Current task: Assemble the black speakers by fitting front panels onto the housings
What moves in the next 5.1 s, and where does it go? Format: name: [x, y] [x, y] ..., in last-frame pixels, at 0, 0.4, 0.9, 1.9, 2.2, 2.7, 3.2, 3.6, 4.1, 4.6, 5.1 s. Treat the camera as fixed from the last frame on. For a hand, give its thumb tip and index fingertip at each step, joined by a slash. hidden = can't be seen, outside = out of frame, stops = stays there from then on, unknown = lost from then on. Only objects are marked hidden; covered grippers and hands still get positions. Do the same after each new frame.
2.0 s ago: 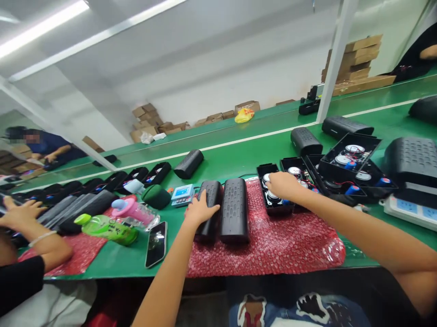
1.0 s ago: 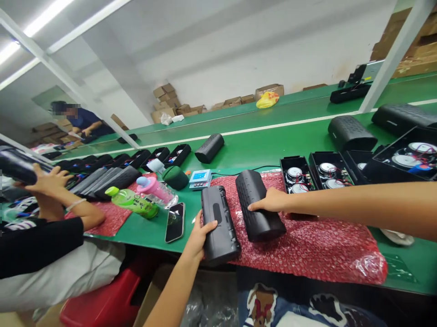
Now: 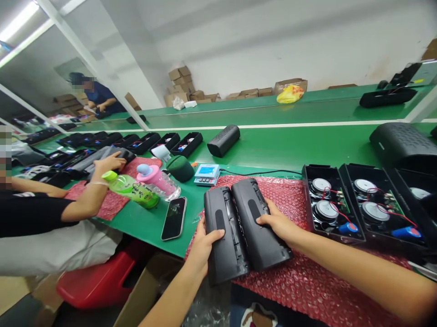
black speaker: [259, 223] [260, 224] [260, 224] [260, 224] [260, 224] [260, 224] [260, 224] [259, 224] [258, 224] [259, 223] [268, 218]
left hand: [223, 230]/[211, 214] [223, 229]/[211, 214] [224, 229]/[212, 216] [224, 228]/[213, 215] [225, 228]/[213, 215] [225, 229]/[213, 215] [225, 228]/[213, 215] [226, 228]/[213, 215] [225, 229]/[213, 215] [225, 228]/[213, 213] [232, 233]/[214, 209]
right hand: [260, 220]/[257, 201] [260, 218]/[256, 202] [260, 218]/[256, 200] [259, 218]/[256, 202] [260, 218]/[256, 203] [259, 218]/[256, 203] [259, 218]/[257, 201] [257, 217]/[258, 200] [257, 217]/[258, 200] [251, 229]/[243, 211] [266, 231]/[265, 200]

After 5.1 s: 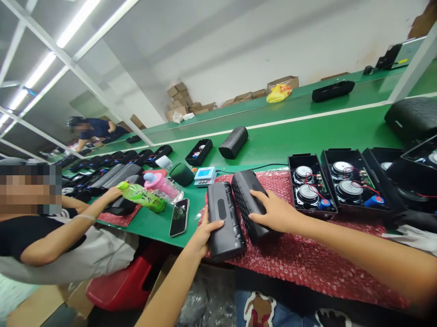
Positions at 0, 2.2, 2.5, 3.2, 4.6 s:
black speaker: [225, 220] [254, 268] [251, 265] [246, 260] [248, 259]
black speaker: [254, 205] [290, 241] [287, 241] stops
left hand: [223, 220]/[209, 204] [248, 264]/[223, 239] unknown
right hand: [250, 215]/[250, 190] [282, 241]/[280, 203] [270, 220]/[270, 195] [266, 217]/[267, 199] [268, 217]/[267, 200]

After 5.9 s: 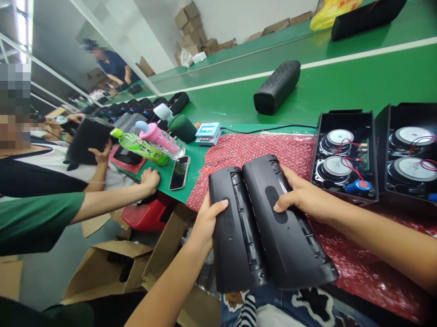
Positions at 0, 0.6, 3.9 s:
right hand: [276, 205]/[268, 167] [271, 193]/[270, 167] [275, 215]/[277, 164]

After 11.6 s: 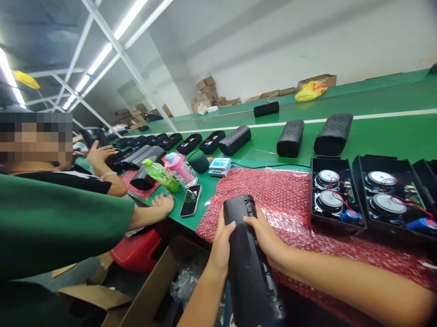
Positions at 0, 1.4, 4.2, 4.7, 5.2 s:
black speaker: [250, 259] [247, 226] hidden hidden [252, 235]
left hand: [234, 219]/[225, 204] [249, 214]/[209, 187] unknown
right hand: [244, 217]/[242, 203] [254, 240]/[255, 176] unknown

